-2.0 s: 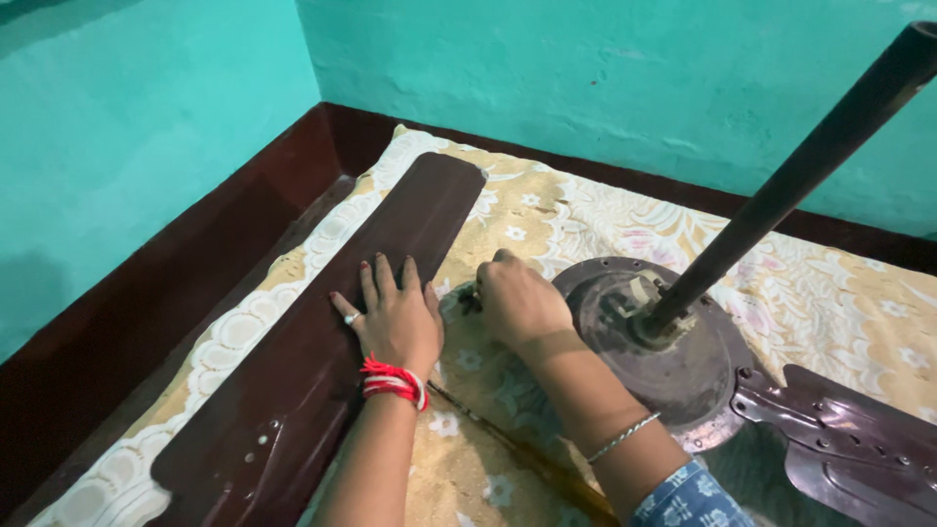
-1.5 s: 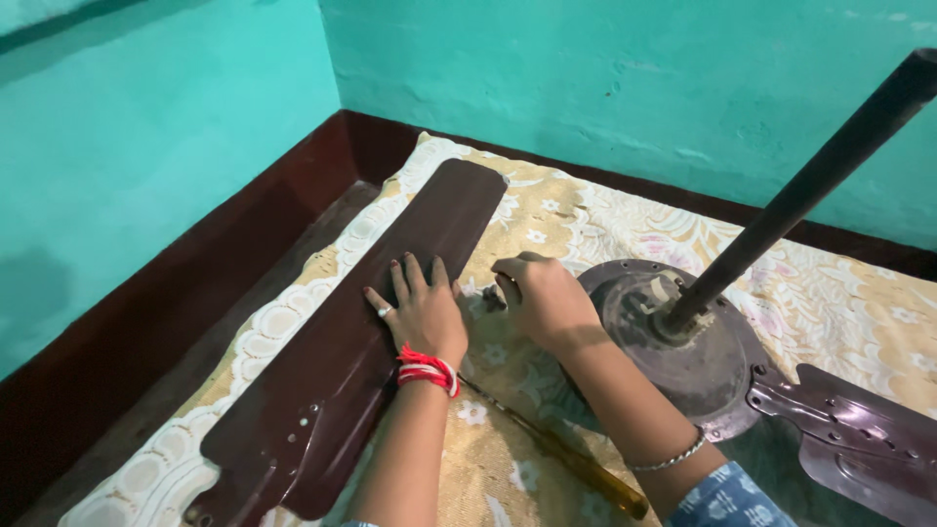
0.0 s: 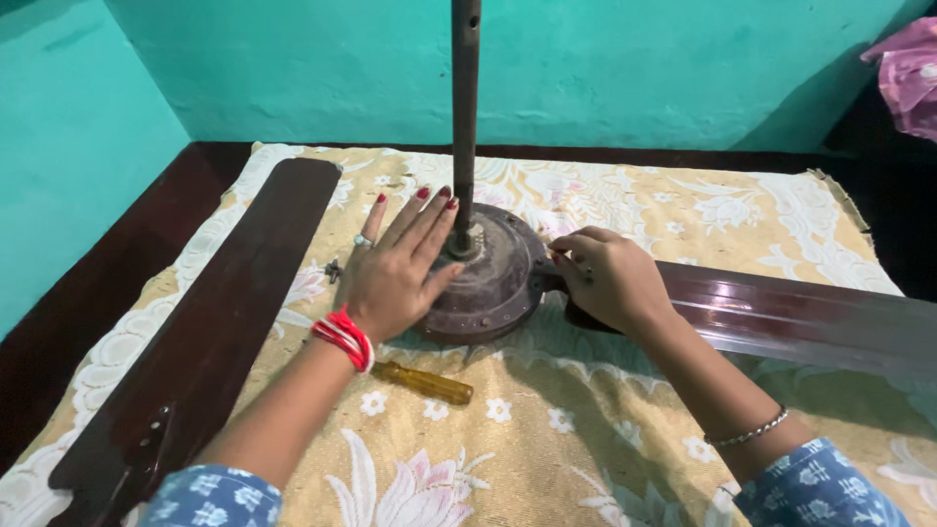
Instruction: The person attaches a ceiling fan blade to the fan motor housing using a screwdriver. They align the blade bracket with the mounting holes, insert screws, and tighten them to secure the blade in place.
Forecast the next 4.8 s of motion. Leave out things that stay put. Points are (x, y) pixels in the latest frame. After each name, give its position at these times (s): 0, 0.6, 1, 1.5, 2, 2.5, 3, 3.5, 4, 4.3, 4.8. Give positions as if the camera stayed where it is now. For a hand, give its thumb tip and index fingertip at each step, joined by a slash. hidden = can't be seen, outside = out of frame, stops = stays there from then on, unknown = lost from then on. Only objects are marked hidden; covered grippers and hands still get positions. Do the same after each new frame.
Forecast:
yellow-handled screwdriver: (392, 373) (392, 373) (429, 364) (493, 276) (506, 194) (512, 186) (449, 168) (452, 174) (457, 171) (495, 180) (507, 183)
small dark screw: (553, 252) hidden hidden hidden (573, 259) (539, 260) (535, 265) (536, 265) (533, 269) stops
left hand: (462, 269)/(456, 207) (390, 378)/(370, 352) (398, 366)/(406, 351) (473, 294)/(487, 250) (521, 189)/(490, 91) (524, 196)/(523, 124) (468, 170)/(448, 122) (469, 173)/(445, 135) (471, 172)/(450, 138) (507, 184)/(485, 140) (522, 184)/(501, 138)
right hand: (560, 259)/(557, 248) (459, 300)/(450, 286) (459, 300)/(447, 286) (551, 270)/(540, 245) (583, 269)/(577, 252) (552, 266)/(544, 249) (547, 269)/(538, 256) (547, 277)/(537, 261) (547, 282)/(536, 265) stops

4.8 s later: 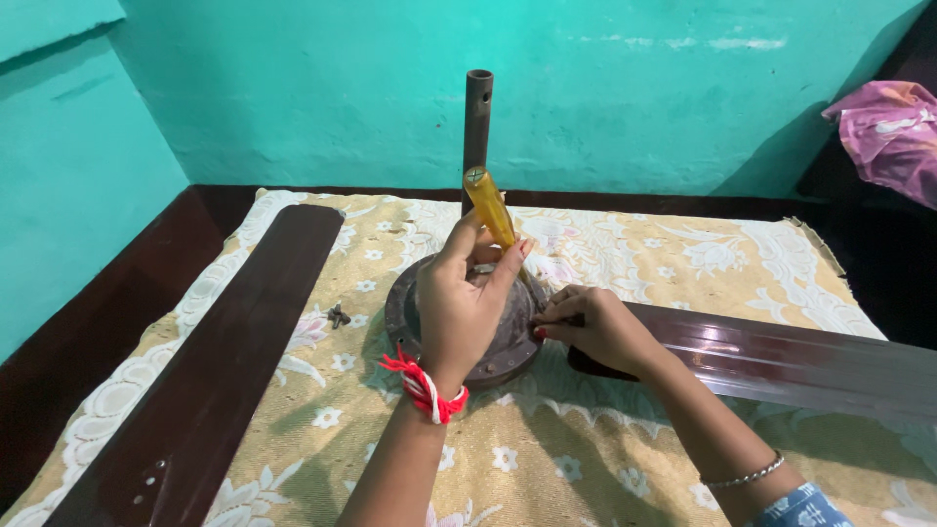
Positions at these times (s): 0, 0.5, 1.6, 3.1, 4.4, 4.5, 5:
yellow-handled screwdriver: (508, 243) (529, 250) (565, 229) (551, 228) (552, 223) (545, 225) (545, 228)
left hand: (523, 245)/(501, 201) (549, 251)/(531, 205) (597, 207)/(606, 131) (577, 210)/(572, 145) (584, 207)/(562, 147) (573, 199)/(554, 140) (571, 204)/(560, 143)

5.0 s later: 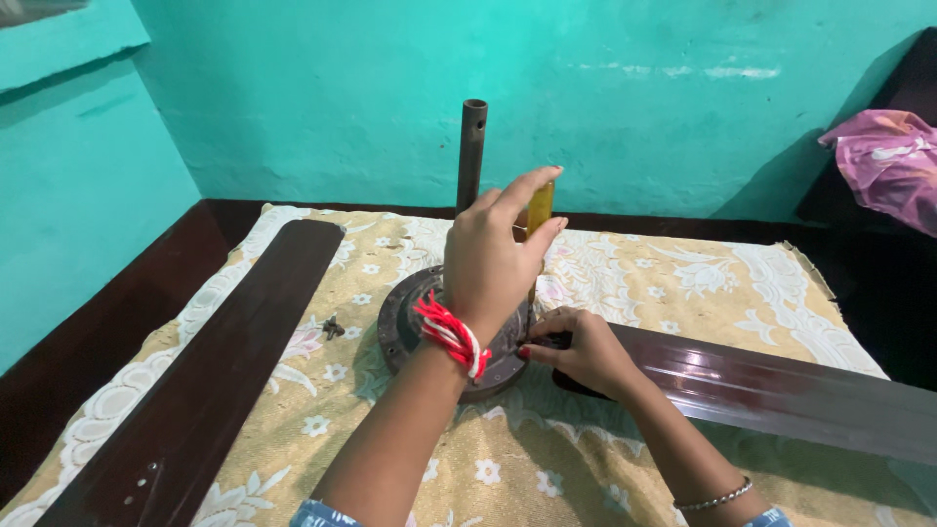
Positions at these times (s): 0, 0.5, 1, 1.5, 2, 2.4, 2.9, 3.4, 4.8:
left hand: (560, 225)/(550, 168) (577, 226)/(580, 162) (580, 216)/(589, 155) (572, 218)/(566, 166) (576, 231)/(572, 173) (565, 222)/(550, 161) (563, 225)/(552, 163) (560, 230)/(548, 169) (575, 236)/(567, 179)

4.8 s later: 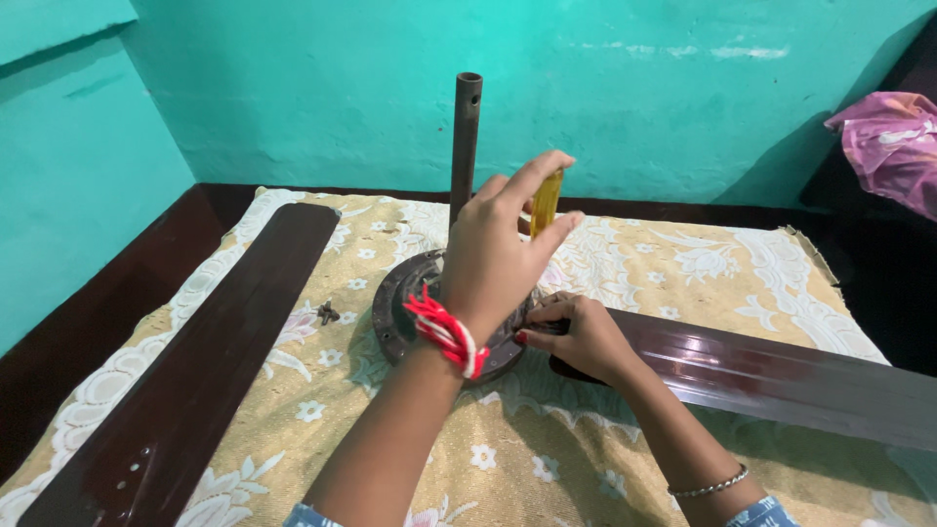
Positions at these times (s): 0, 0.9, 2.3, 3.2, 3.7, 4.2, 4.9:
left hand: (572, 223)/(564, 164) (558, 224)/(559, 154) (571, 208)/(575, 142) (568, 203)/(576, 136) (585, 208)/(579, 160) (559, 193)/(537, 154) (571, 198)/(578, 140)

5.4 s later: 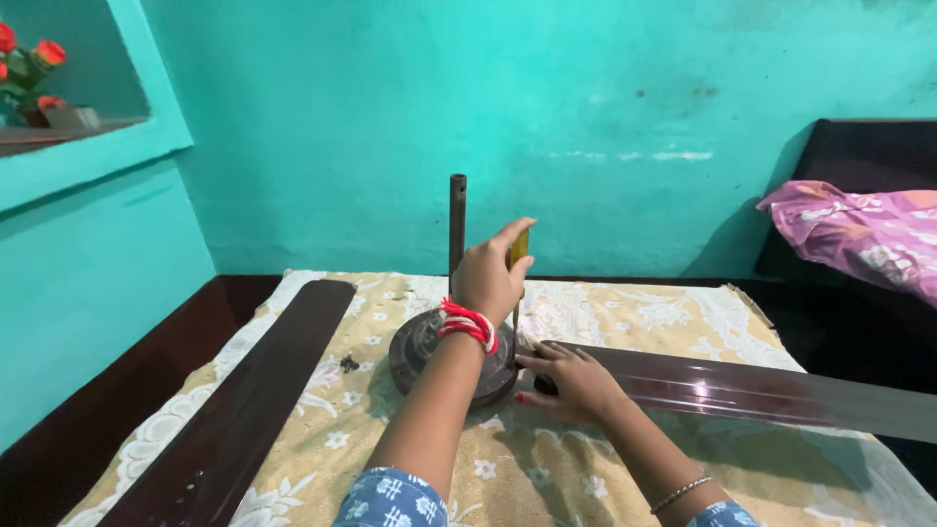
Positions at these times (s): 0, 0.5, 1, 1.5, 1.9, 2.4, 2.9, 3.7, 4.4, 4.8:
yellow-handled screwdriver: (518, 278) (513, 276) (524, 281) (516, 291) (525, 292) (525, 285) (520, 291) (519, 289) (530, 287) (540, 290)
left hand: (533, 257)/(532, 216) (530, 246)/(523, 217) (546, 259)/(537, 224) (532, 270)/(527, 231) (549, 263)/(544, 234) (550, 257)/(540, 224) (542, 260)/(529, 230) (541, 258)/(529, 234) (547, 263)/(558, 229) (563, 261)/(575, 238)
right hand: (520, 396)/(515, 354) (552, 386)/(522, 348) (555, 385)/(520, 349) (552, 389)/(518, 352) (560, 390)/(541, 352) (564, 391)/(540, 357) (565, 392)/(539, 356) (561, 387)/(536, 350) stops

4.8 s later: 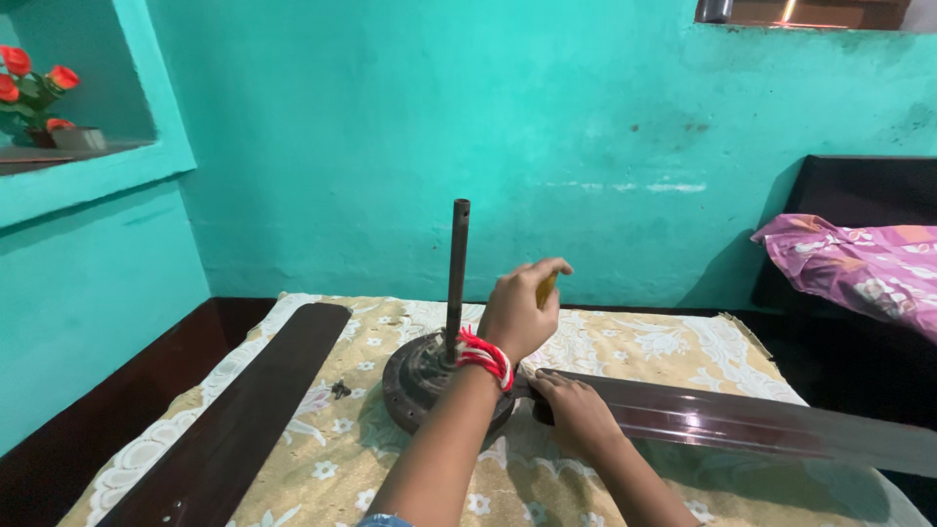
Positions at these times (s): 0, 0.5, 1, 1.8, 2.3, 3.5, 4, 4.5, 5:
yellow-handled screwdriver: (536, 315) (523, 322) (508, 300) (506, 304) (504, 304) (531, 300) (494, 310) (528, 304) (537, 332)
left hand: (559, 287)/(571, 264) (549, 288)/(553, 258) (528, 276)/(511, 248) (525, 275)/(504, 250) (523, 277)/(504, 253) (549, 264)/(544, 298) (509, 272)/(509, 309) (534, 327)/(523, 301) (501, 342)/(431, 297)
right hand: (558, 415)/(531, 376) (560, 420)/(535, 379) (557, 417)/(533, 379) (562, 415)/(534, 378) (563, 414)/(535, 379) (544, 427)/(529, 405) (539, 435)/(515, 377) (525, 307)/(540, 262) (540, 330)/(544, 312)

